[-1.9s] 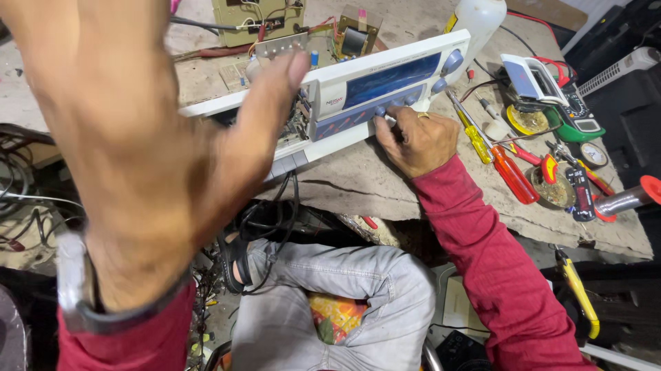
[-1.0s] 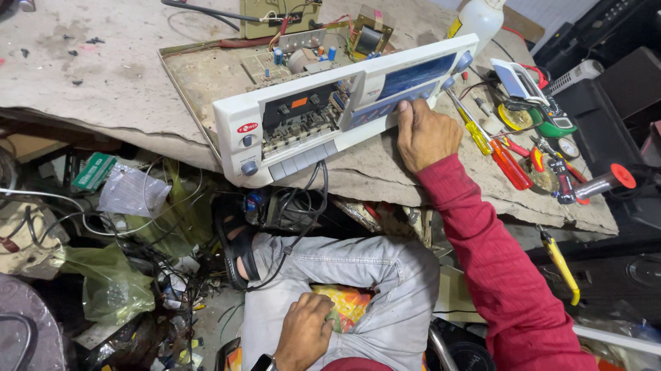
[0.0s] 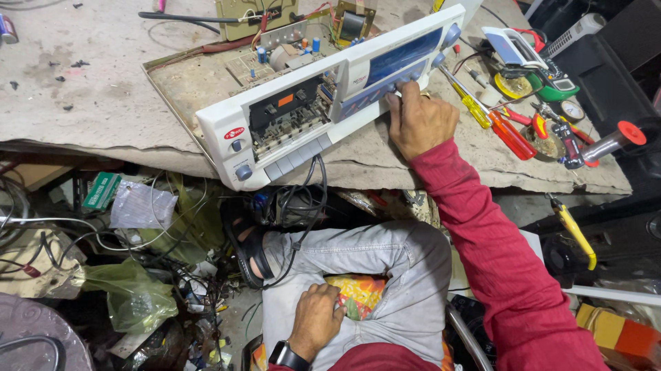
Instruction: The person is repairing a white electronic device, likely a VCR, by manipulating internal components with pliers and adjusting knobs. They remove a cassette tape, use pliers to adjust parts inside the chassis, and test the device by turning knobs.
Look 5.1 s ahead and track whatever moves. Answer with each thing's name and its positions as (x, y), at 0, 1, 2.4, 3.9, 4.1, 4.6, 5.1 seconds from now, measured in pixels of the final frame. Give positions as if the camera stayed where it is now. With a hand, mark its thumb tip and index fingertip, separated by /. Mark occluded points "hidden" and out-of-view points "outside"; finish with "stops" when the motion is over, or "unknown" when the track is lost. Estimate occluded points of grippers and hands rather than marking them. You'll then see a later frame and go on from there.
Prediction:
small blue-grey tone knob: (381, 94) (383, 92) (386, 93) (391, 92) stops
right hand: (390, 96)/(402, 90) (393, 99)/(401, 91) (454, 32)/(462, 40) (395, 88)/(401, 103) (397, 92)/(405, 94) (418, 82)/(417, 102) (415, 92)/(421, 89)

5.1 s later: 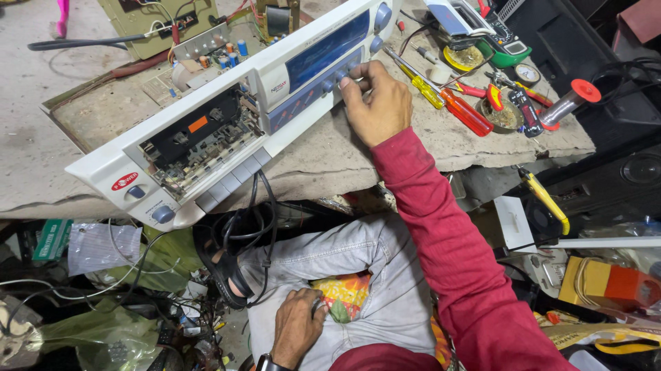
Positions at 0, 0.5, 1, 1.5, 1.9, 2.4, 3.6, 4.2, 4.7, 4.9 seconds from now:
right hand: (348, 81)/(355, 77) (342, 70)/(350, 87) (341, 69)/(350, 86) (355, 64)/(356, 85) (342, 72)/(350, 85) (339, 74)/(349, 81) (355, 61)/(355, 81) (345, 71)/(351, 88) (326, 91)/(335, 82) (324, 89)/(336, 86)

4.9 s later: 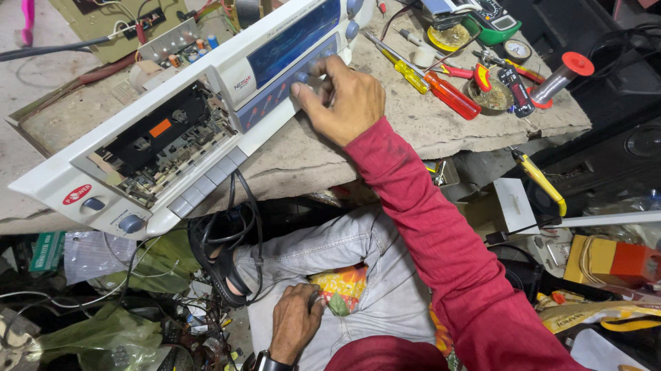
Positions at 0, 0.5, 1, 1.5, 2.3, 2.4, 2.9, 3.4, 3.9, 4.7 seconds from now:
medium blue-grey knob: (352, 30) (352, 30) (351, 33) (354, 34) (351, 33) (352, 32) (342, 39) stops
left hand: (323, 303)/(317, 288) (323, 303)/(317, 288) (324, 302)/(317, 287) (323, 302)/(316, 289) (324, 304)/(317, 290) (323, 304)/(317, 290) (317, 310)/(311, 300) (180, 290)/(138, 304) (123, 263)/(101, 245) (125, 260)/(107, 242)
right hand: (303, 84)/(316, 80) (305, 86)/(312, 75) (351, 31)/(353, 49) (351, 32)/(359, 34) (359, 17)/(354, 42) (363, 15)/(350, 41) (356, 18)/(353, 41) (352, 17)/(347, 48) stops

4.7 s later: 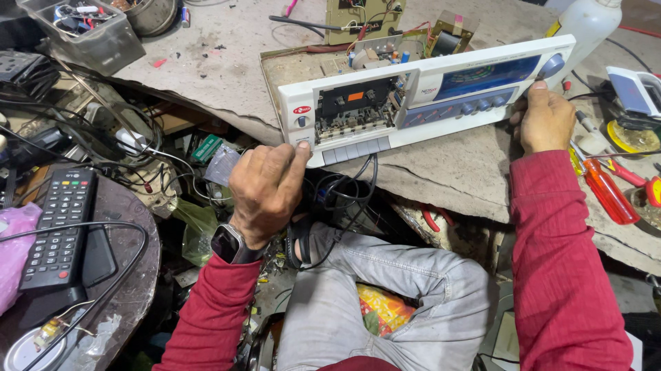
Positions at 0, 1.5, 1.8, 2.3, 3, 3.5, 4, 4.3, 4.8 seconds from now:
left hand: (299, 163)/(305, 143) (291, 167)/(314, 147) (296, 169)/(316, 151) (299, 160)/(300, 146) (296, 168)/(281, 146) (285, 182)/(273, 160) (292, 195)/(287, 187) (300, 196)/(294, 193) (307, 191)/(301, 189)
right hand: (541, 80)/(519, 106) (538, 82)/(518, 107) (536, 83)/(517, 107) (535, 83)/(517, 108) (535, 83)/(517, 109) (506, 106)/(517, 115) (501, 112)/(513, 118) (498, 111)/(511, 122) (499, 111)/(513, 125)

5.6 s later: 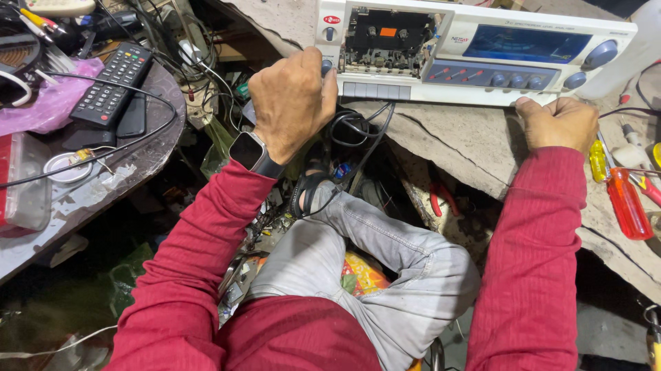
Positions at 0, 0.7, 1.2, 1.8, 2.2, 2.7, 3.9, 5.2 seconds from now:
left hand: (333, 71)/(314, 71) (318, 59)/(324, 88) (324, 59)/(338, 80) (316, 64)/(340, 71) (319, 66)/(341, 73) (326, 63)/(329, 79) (319, 66)/(343, 70) (326, 64)/(332, 79)

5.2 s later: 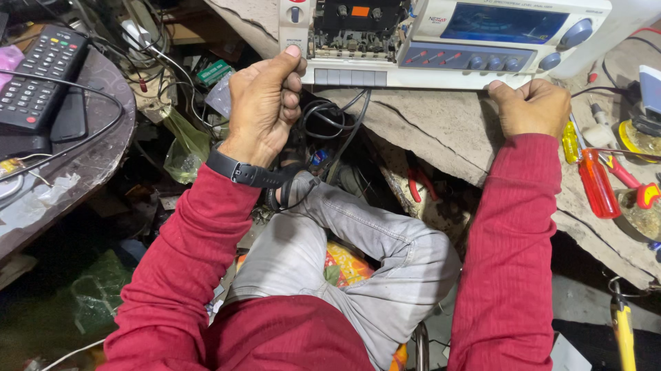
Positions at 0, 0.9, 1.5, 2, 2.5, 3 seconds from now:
large blue-grey volume knob: (576, 34) (576, 34) (560, 31) hidden hidden hidden
left hand: (291, 48)/(299, 65) (275, 80)/(291, 94) (305, 229)/(307, 231) (318, 247)/(318, 244) stops
right hand: (497, 87)/(510, 106) (590, 53)/(577, 82) (555, 52)/(573, 51) (562, 48)/(576, 50) (557, 65)/(567, 74) (554, 63)/(557, 82)

